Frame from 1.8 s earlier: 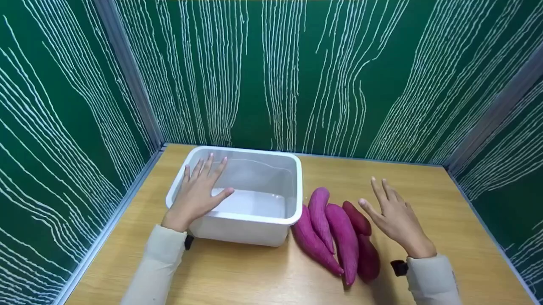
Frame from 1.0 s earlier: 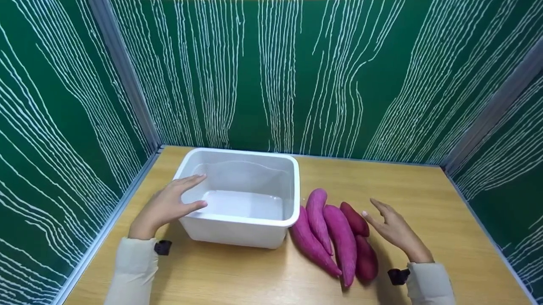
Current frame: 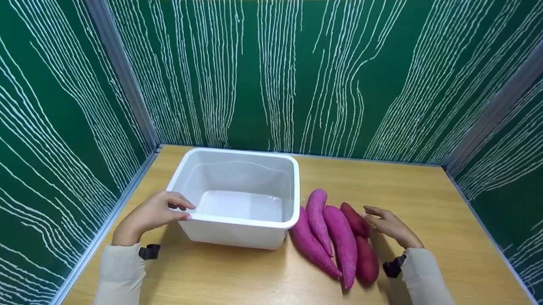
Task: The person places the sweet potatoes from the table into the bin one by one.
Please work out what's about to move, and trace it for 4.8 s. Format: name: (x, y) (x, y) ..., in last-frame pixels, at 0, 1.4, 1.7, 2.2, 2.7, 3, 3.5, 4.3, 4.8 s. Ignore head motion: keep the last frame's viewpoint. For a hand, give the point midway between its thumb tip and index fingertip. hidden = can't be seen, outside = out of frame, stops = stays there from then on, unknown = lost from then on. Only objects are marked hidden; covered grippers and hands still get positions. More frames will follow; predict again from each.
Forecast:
small dark red sweet potato: (356, 219) (354, 220) (354, 220) (354, 220) (354, 220) (354, 220) (358, 217) (357, 206) (349, 194)
right hand: (373, 209) (367, 217) (368, 218) (367, 217) (367, 217) (368, 217) (372, 213) (373, 202) (365, 192)

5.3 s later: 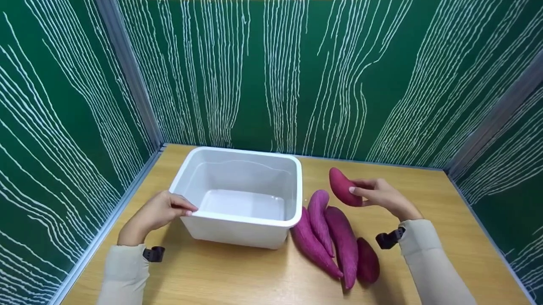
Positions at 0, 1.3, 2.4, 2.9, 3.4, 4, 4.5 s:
small dark red sweet potato: (344, 188) (324, 173) (298, 167) (289, 165) (284, 165) (280, 166) (278, 170)
right hand: (360, 185) (338, 171) (313, 164) (303, 164) (297, 164) stops

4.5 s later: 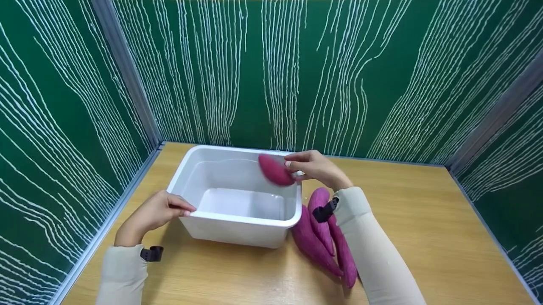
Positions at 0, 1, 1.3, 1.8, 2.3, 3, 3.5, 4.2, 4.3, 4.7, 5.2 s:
small dark red sweet potato: (276, 170) (215, 201) stops
right hand: (296, 162) (299, 163) (301, 164) (311, 166) (324, 174) (339, 188) (348, 195) (352, 205) (352, 207) (349, 213) (349, 216)

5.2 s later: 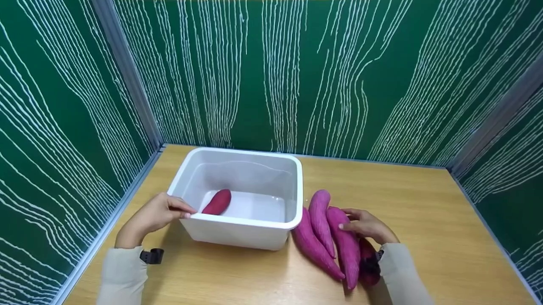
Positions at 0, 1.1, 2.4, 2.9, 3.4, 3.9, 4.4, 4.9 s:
long curved purple sweet potato: (347, 243) (347, 244) (346, 244) (348, 238) (349, 230) (345, 221) (342, 211) (336, 200)
right hand: (349, 218) (349, 217) (350, 217) (351, 212) (351, 205) (350, 195) (347, 185) (341, 173)

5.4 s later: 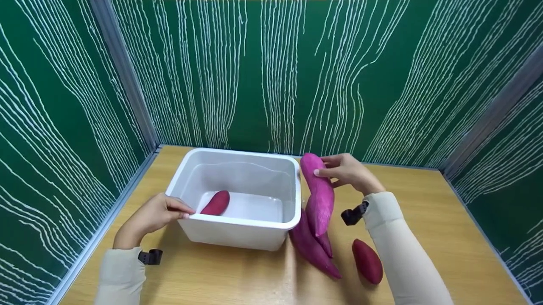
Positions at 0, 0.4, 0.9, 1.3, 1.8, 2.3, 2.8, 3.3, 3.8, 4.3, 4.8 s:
long curved purple sweet potato: (322, 191) (313, 186) (299, 181) (291, 180) (287, 181) (285, 181) (283, 185) (270, 215) stops
right hand: (326, 165) (317, 160) (307, 156) (300, 155) (296, 156) (294, 157) (297, 155) (297, 160) (297, 162) (301, 161) (307, 164)

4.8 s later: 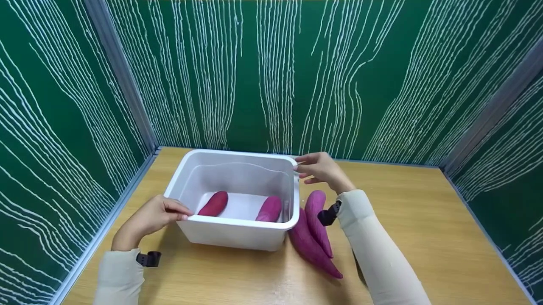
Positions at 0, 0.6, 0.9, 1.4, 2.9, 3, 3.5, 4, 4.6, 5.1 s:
right hand: (305, 164) (314, 169) (318, 174) (324, 182) (331, 212) (330, 213) (328, 215) stops

